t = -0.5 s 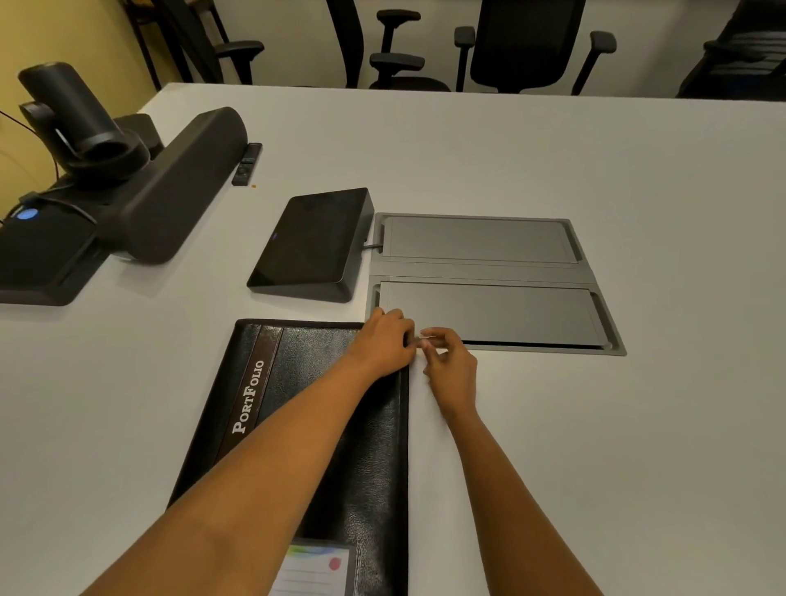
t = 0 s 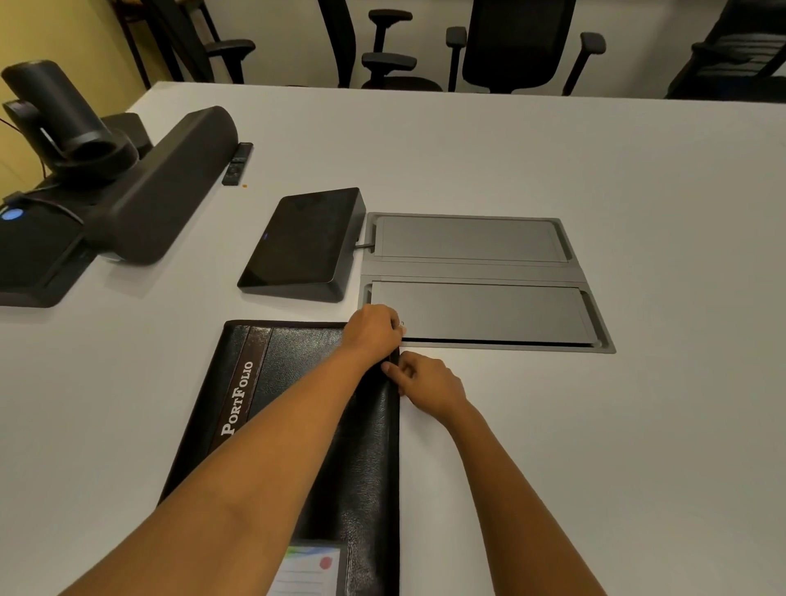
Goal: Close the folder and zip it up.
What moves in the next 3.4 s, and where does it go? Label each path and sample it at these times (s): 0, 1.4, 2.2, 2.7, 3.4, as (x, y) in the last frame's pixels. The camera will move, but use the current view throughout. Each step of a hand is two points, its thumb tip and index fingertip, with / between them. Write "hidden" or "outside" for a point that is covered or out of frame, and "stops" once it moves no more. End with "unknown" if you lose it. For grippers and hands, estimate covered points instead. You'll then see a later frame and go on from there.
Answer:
black leather portfolio folder: (295, 461) (303, 458) (300, 460) (300, 458) (283, 480)
left hand: (402, 323)/(397, 330) (326, 301)/(323, 310) (219, 308)/(215, 314) (235, 329)/(230, 307) (251, 460)/(227, 415)
right hand: (382, 362)/(396, 379) (336, 314)/(344, 316) (337, 316)/(346, 316) (344, 325)/(346, 318) (343, 446)/(365, 401)

